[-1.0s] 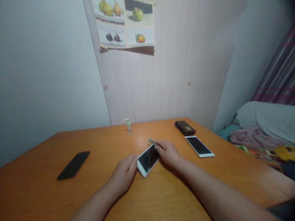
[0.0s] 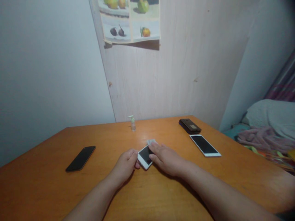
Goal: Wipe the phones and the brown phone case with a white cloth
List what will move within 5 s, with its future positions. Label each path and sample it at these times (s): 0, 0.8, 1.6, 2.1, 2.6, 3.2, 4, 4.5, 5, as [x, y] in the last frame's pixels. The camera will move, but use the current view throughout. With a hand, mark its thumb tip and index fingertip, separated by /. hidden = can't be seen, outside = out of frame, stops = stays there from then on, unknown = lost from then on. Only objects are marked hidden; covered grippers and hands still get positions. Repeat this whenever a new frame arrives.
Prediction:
white smartphone: [147, 156] [141, 142] [169, 134] [200, 139] [205, 145] stops
black smartphone: [81, 158] [81, 158] [81, 158] [81, 158] [81, 158] [80, 161] [139, 166] [137, 171] [140, 168]
small white cloth: [152, 143] hidden [152, 154] [152, 154] [152, 154] [152, 156] [151, 158] [141, 163] [144, 160]
left hand: [141, 152]/[141, 161] [132, 145]/[135, 148] [150, 164]/[151, 153] [139, 151]/[138, 148] [134, 150]/[135, 149] [97, 154]/[83, 153] [142, 172]/[132, 159] [142, 175]/[135, 161] [143, 175]/[130, 156]

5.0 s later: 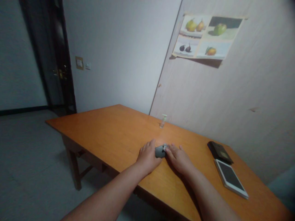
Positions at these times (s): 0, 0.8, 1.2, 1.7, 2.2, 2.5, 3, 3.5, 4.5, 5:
small white cloth: [165, 148] [159, 146] [159, 146] [156, 152] [162, 153] [155, 153] [155, 150] [160, 144] [160, 152] [163, 149]
left hand: [159, 159]/[155, 141] [155, 161]/[150, 139] [156, 160]/[151, 140] [156, 160]/[153, 145] [156, 160]/[154, 146] [156, 160]/[154, 145] [156, 159]/[154, 146] [155, 160]/[153, 144] [155, 160]/[153, 145] [156, 157]/[150, 152]
right hand: [165, 150]/[163, 148] [159, 154]/[157, 147] [160, 155]/[159, 147] [160, 165]/[158, 155] [164, 161]/[160, 156] [159, 161]/[154, 154] [158, 156]/[154, 150] [161, 150]/[160, 146] [162, 158]/[159, 157] [165, 154]/[163, 156]

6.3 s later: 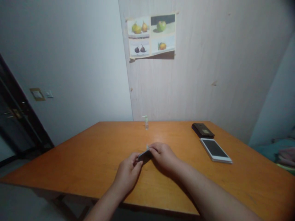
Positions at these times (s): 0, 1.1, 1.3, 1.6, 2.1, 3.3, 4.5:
black smartphone: [146, 156] [143, 147] [142, 145] [144, 147] [146, 150] [150, 158] [148, 160]
small white cloth: [148, 148] [156, 147] [148, 158] [157, 145] [160, 146] [157, 148] [153, 153]
left hand: [143, 162]/[144, 159] [140, 155]/[136, 154] [139, 154]/[136, 153] [141, 156]/[138, 155] [142, 157]/[138, 156] [143, 168]/[144, 158] [148, 176]/[146, 150]
right hand: [150, 149]/[147, 153] [154, 140]/[154, 145] [146, 148]/[147, 155] [155, 139]/[156, 143] [158, 137]/[162, 142] [159, 149]/[158, 151] [154, 153]/[156, 156]

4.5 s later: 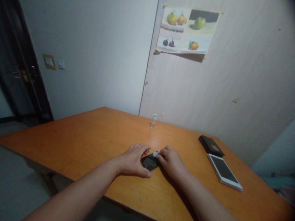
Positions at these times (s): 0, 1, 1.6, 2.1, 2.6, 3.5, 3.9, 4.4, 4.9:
small white cloth: [156, 154] [148, 153] [157, 149] [150, 155] [150, 160] [154, 157] [153, 156] [157, 149] [160, 152]
left hand: [149, 178]/[151, 150] [148, 167]/[149, 142] [148, 167]/[149, 141] [148, 167]/[149, 142] [147, 166]/[149, 145] [148, 167]/[149, 148] [148, 166]/[149, 147] [148, 166]/[149, 146] [147, 165]/[149, 148]
right hand: [158, 155]/[159, 158] [151, 161]/[148, 153] [156, 158]/[155, 150] [152, 169]/[150, 155] [153, 177]/[149, 162] [155, 167]/[153, 158] [154, 164]/[152, 157] [157, 155]/[156, 150] [159, 160]/[157, 155]

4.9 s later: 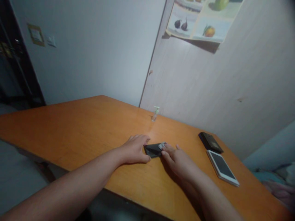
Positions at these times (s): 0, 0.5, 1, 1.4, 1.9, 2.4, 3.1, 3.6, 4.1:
black smartphone: [155, 150] [154, 149] [156, 149] [148, 149] [152, 150] [154, 147] [153, 148] [155, 147] [158, 147]
small white cloth: [162, 146] [162, 146] [165, 144] [155, 154] [160, 145] [161, 145] [158, 145] [150, 145] [150, 143]
left hand: [149, 159]/[151, 142] [148, 157]/[150, 147] [144, 153]/[150, 145] [143, 143]/[145, 138] [147, 160]/[156, 142] [148, 155]/[152, 139] [147, 156]/[149, 137] [147, 156]/[150, 137] [147, 156]/[149, 135]
right hand: [161, 154]/[158, 148] [161, 155]/[158, 154] [167, 147]/[162, 145] [158, 158]/[155, 157] [163, 147]/[161, 146] [164, 145]/[163, 145] [157, 154]/[154, 151] [152, 154]/[147, 145] [149, 156]/[146, 143]

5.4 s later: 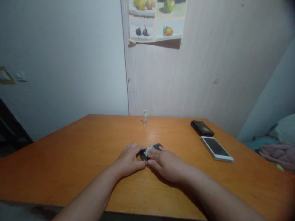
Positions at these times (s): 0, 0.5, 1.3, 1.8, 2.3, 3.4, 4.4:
small white cloth: [148, 151] [164, 148] [148, 156] [150, 150] [151, 143] [156, 148] [141, 153]
left hand: [146, 162]/[147, 152] [145, 162]/[147, 152] [146, 163]/[147, 153] [146, 163]/[145, 149] [147, 163]/[143, 141] stops
right hand: [150, 161]/[147, 160] [164, 155]/[165, 161] [152, 168]/[149, 170] [149, 162]/[145, 157] [149, 153]/[148, 147] [158, 147]/[156, 147] [144, 161]/[143, 150]

